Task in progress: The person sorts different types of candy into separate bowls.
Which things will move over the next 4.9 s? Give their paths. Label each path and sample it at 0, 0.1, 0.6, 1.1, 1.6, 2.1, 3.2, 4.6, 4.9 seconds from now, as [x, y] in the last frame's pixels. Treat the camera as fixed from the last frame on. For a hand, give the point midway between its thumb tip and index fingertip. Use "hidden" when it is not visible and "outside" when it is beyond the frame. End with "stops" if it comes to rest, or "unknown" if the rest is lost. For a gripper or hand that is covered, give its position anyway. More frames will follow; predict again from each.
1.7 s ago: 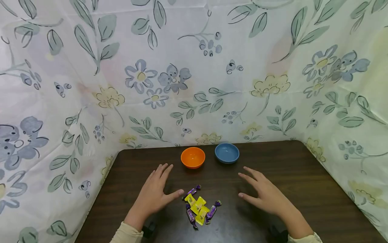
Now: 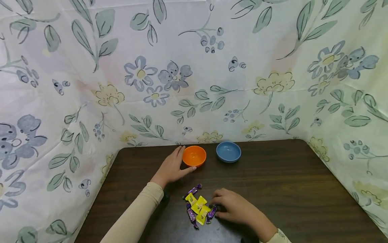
purple wrapped candy: [212, 213] [212, 213] [211, 215] [213, 214] [216, 183] [214, 159] [192, 161] stops
right hand: [212, 212] [211, 213] [213, 215] [215, 216] [219, 188] [215, 164] [200, 160] [193, 193] [192, 194]

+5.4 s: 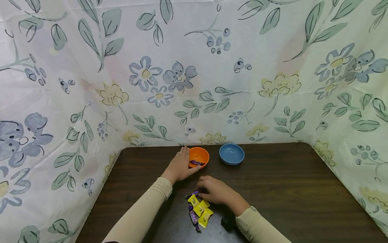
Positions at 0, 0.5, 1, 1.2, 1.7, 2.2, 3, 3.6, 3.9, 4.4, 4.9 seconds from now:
purple wrapped candy: [195, 194] [200, 190] [207, 174] [207, 168] [208, 156] [200, 164] [200, 164] hidden hidden hidden hidden
right hand: [197, 196] [202, 192] [207, 177] [209, 171] [209, 159] [203, 157] [200, 167] [191, 198] [192, 211] [192, 221] [192, 222]

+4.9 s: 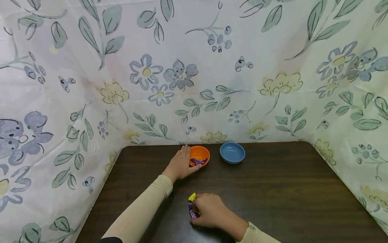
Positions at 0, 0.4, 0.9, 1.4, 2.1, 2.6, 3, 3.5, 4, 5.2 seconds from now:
purple wrapped candy: [193, 213] [189, 221] [187, 221] [189, 209] [204, 183] [213, 163] [207, 154] [197, 158] [197, 158] hidden
right hand: [193, 221] [192, 225] [189, 225] [191, 212] [206, 187] [214, 167] [209, 158] [201, 158] [213, 158] [232, 151]

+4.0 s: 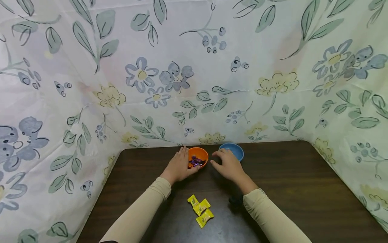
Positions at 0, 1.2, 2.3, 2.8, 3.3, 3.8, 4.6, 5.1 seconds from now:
yellow wrapped candy: [193, 201] [193, 201] [193, 201] [194, 203] [195, 204] [194, 204] [197, 192] [202, 185]
left hand: [193, 158] [191, 163] [197, 192] [196, 205] [196, 208] [195, 206] [196, 194] [201, 187]
right hand: [211, 160] [231, 152] [232, 153] unknown

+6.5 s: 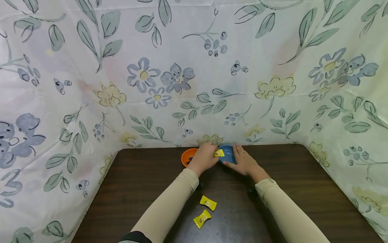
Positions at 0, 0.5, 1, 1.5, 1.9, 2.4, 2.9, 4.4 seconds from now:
yellow wrapped candy: [219, 153] [230, 158] stops
yellow wrapped candy: [208, 203] [208, 203] [208, 203] [208, 203] [208, 203] [208, 203] [211, 205] [216, 188]
left hand: [218, 156] [225, 153] [222, 162] [219, 178] [211, 190] [206, 200] [207, 204] [214, 191]

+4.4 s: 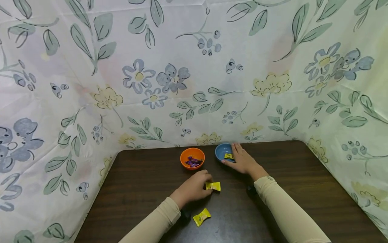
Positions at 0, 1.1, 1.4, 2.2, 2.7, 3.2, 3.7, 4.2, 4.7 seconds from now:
yellow wrapped candy: [213, 186] [214, 161] [216, 156] [225, 158] hidden hidden hidden hidden hidden
left hand: [213, 189] [215, 164] [216, 160] [221, 155] [217, 168] [210, 188] [205, 209] [204, 219] [206, 219]

